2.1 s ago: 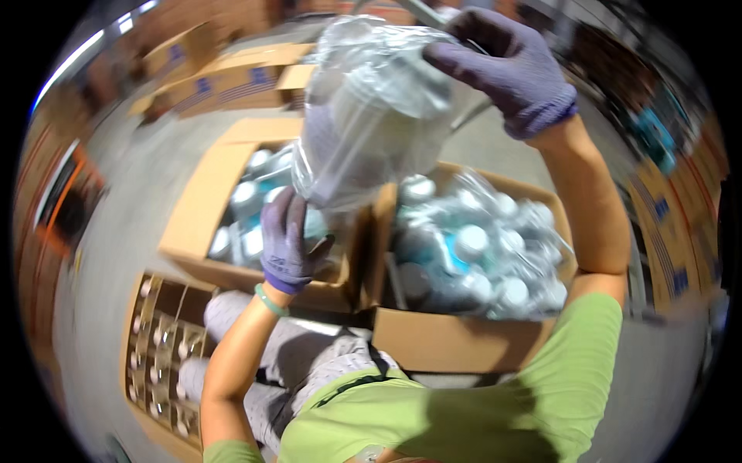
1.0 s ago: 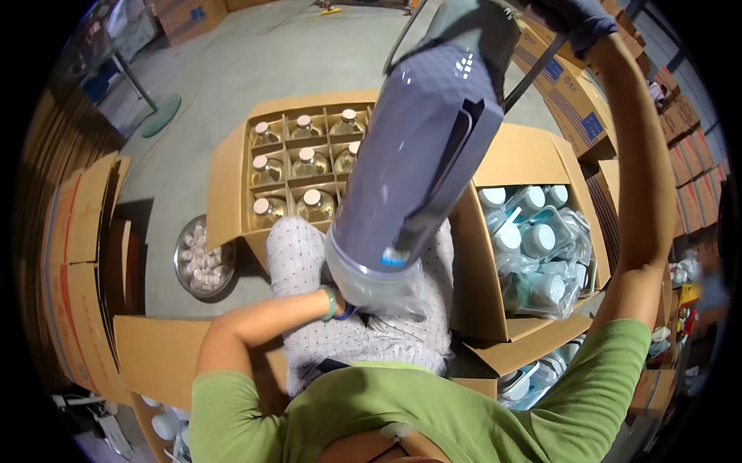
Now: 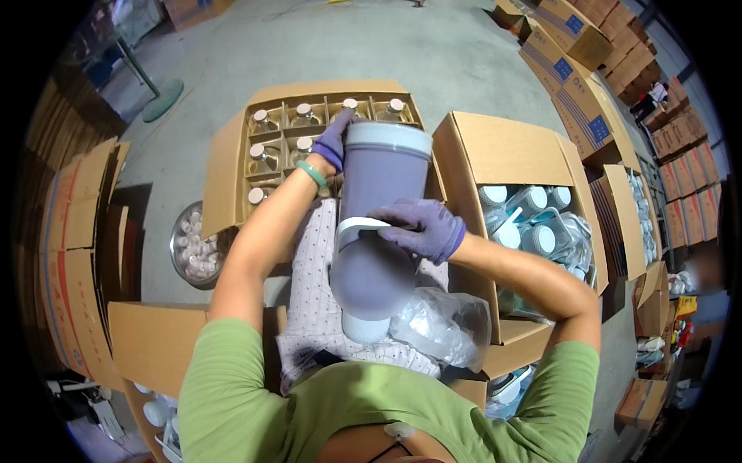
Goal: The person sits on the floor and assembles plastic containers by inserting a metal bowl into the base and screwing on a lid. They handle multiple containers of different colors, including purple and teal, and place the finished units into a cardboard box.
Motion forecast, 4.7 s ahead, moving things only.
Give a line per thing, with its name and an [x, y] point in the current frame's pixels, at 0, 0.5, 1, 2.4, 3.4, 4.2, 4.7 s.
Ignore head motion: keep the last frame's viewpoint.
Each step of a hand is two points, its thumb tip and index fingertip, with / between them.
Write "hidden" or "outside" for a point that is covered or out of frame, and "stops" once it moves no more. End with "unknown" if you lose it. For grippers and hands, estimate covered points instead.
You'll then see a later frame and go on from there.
purple thermos shell with handle: [380, 214] [369, 207] [396, 225] stops
pale blue-gray screw-on lid: [390, 139] [374, 123] [355, 108] [322, 145] [368, 81] [383, 46] [364, 120]
silvery glass thermos liner: [395, 111] [395, 111] [395, 111] [414, 75] [396, 160] [396, 160] hidden
left hand: [350, 111]/[373, 124] [329, 138]/[321, 104] [320, 95]/[323, 86] [355, 54]/[399, 65] [356, 89]/[363, 62] [364, 77]/[363, 33] [344, 116]/[381, 120]
right hand: [388, 235]/[376, 215] [412, 131]/[404, 120] [383, 131]/[389, 108] [480, 35]/[479, 28] [396, 76]/[381, 52] [447, 55]/[432, 36] [440, 153]/[404, 128]

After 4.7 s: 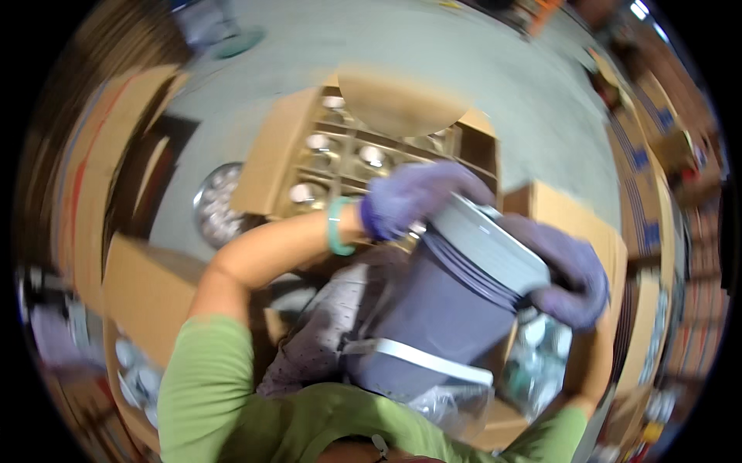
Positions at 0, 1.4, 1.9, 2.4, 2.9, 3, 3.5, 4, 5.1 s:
purple thermos shell with handle: [441, 313] [426, 320] [383, 292] [403, 304] [421, 312] [416, 311] [407, 301] [430, 315] [449, 316]
pale blue-gray screw-on lid: [487, 243] [493, 246] [428, 215] [449, 240] [462, 246] [460, 242] [441, 229] [466, 246] [512, 256]
left hand: [450, 191]/[482, 197] [462, 169]/[481, 208] [478, 210]/[493, 215] [482, 215]/[490, 219] [467, 181]/[488, 201] [466, 177]/[489, 200] [455, 257]/[453, 204] [461, 273]/[457, 223] [480, 225]/[511, 201]
right hand: [538, 300]/[508, 232] [561, 264]/[521, 237] [514, 217]/[523, 186] [543, 277]/[519, 247] [549, 269]/[520, 239] [542, 266]/[522, 236] [470, 193]/[456, 198] [486, 171]/[476, 153] [575, 249]/[549, 211]

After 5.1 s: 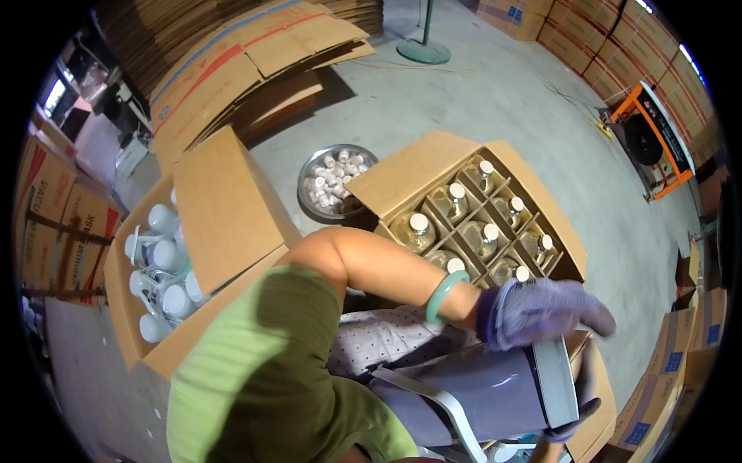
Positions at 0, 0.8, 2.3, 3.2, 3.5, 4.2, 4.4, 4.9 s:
purple thermos shell with handle: [475, 394] [451, 420] [446, 396] [487, 403] [487, 403] [459, 386] [458, 397] [519, 417]
pale blue-gray screw-on lid: [554, 376] [556, 434] [518, 341] [534, 368] [534, 368] [554, 343] [532, 376] hidden
clear plastic bag: hidden hidden [563, 428] [555, 299] [544, 370] [495, 377] [494, 393] [536, 428]
left hand: [566, 340]/[590, 336] [558, 403]/[563, 393] [519, 318]/[514, 323] [524, 272]/[530, 267] [456, 347]/[465, 346] [346, 385]/[366, 383] [443, 362]/[444, 355] unknown
right hand: [596, 397]/[596, 360] [558, 390]/[568, 358] [601, 405]/[590, 399] [538, 347]/[540, 340] [520, 451]/[528, 443] [406, 425]/[420, 422] [415, 420]/[422, 416] outside

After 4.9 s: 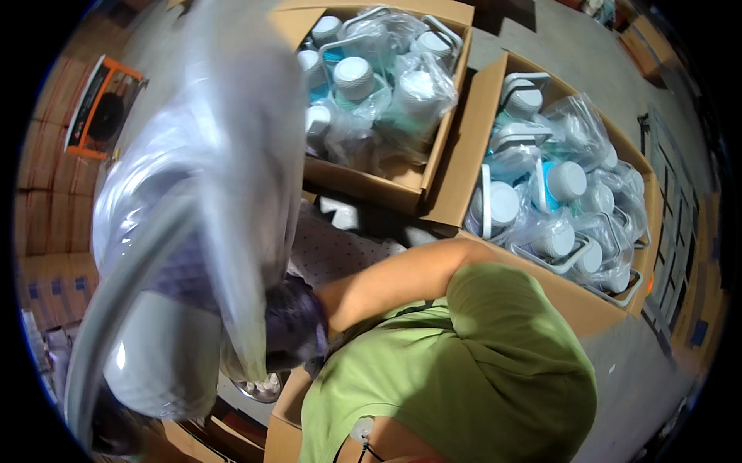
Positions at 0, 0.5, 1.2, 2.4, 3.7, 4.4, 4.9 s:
purple thermos shell with handle: [185, 249] [304, 111] [390, 121] [427, 104] [422, 155] stops
clear plastic bag: [209, 185] [339, 115] [391, 147] [431, 109] [408, 156] stops
teal thermos shell with handle: hidden hidden hidden hidden [294, 80] [310, 80] [207, 20]
clear plastic bag: hidden hidden hidden hidden [293, 89] [336, 86] [261, 25]
open cardboard box of thermoses: [365, 104] [365, 104] [365, 104] [365, 104] [305, 113] [338, 115] [313, 96]
left hand: [83, 397]/[62, 366] [146, 73]/[161, 43] [378, 85]/[439, 58] [265, 57]/[252, 7] [154, 93]/[148, 80] [197, 144]/[203, 144] [220, 134]/[215, 126]
right hand: [234, 344]/[237, 331] [197, 205]/[202, 207] [219, 192]/[209, 171] [416, 17]/[408, 25] [360, 73]/[355, 58] [275, 57]/[292, 51] outside

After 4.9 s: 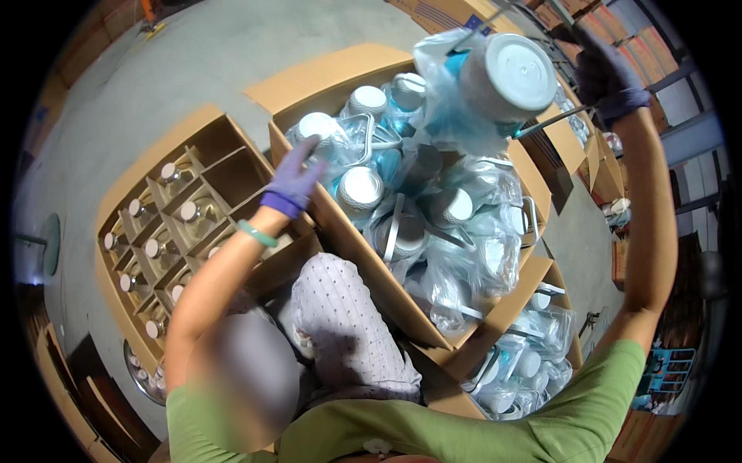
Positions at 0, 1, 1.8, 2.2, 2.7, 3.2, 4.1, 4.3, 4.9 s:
teal thermos shell with handle: [485, 90] hidden [181, 389] [172, 342] [204, 383] stops
light gray screw-on lid: hidden hidden [143, 310] [147, 281] [153, 281] [154, 280] [155, 280] [157, 274] [94, 318]
silvery glass thermos liner: [175, 175] [175, 175] [175, 175] [175, 175] [149, 178] [100, 187] [152, 362] stops
clear plastic bag: [458, 110] [266, 332] hidden hidden hidden hidden hidden hidden hidden
left hand: [323, 162]/[315, 140] [170, 304]/[188, 297] [129, 332]/[127, 296] [120, 319]/[109, 282] [122, 260]/[119, 256] [99, 189]/[133, 168] [165, 283]/[144, 252] [165, 285]/[151, 255] [66, 317]/[71, 244]

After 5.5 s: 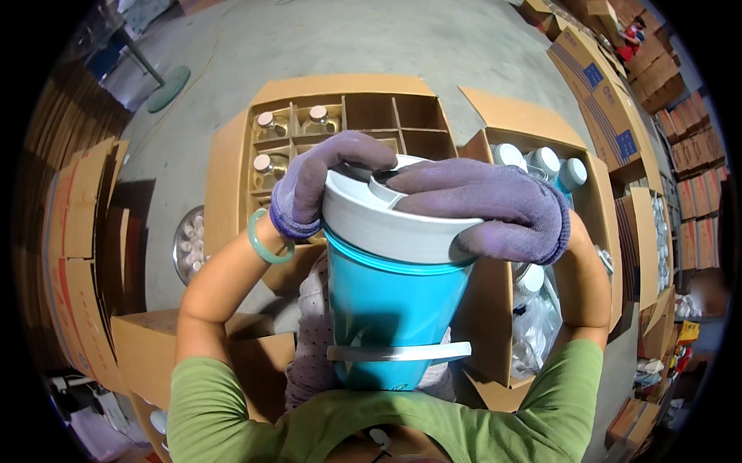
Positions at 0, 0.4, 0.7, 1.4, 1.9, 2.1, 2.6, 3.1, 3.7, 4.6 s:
teal thermos shell with handle: [394, 310] [393, 313] [403, 320] [405, 320] [410, 332] [419, 329] [424, 329] [437, 331] [429, 332] [434, 427]
light gray screw-on lid: [400, 211] [399, 211] [424, 221] [416, 224] [414, 220] [429, 231] [441, 224] [447, 230] [436, 234] [483, 362]
left hand: [310, 159]/[385, 157] [318, 164]/[384, 168] [382, 227]/[400, 199] [322, 155]/[382, 172] [304, 125]/[378, 133] [344, 165]/[395, 175] [363, 179]/[381, 133] [298, 179]/[379, 152] [332, 190]/[398, 151] [412, 349]/[413, 334]
right hand: [472, 234]/[421, 206] [477, 234]/[422, 209] [479, 190]/[414, 182] [514, 212]/[438, 204] [476, 217]/[455, 183] [484, 217]/[449, 197] [502, 216]/[466, 173] [492, 223]/[451, 178] [473, 225]/[440, 183] [481, 323]/[482, 282]

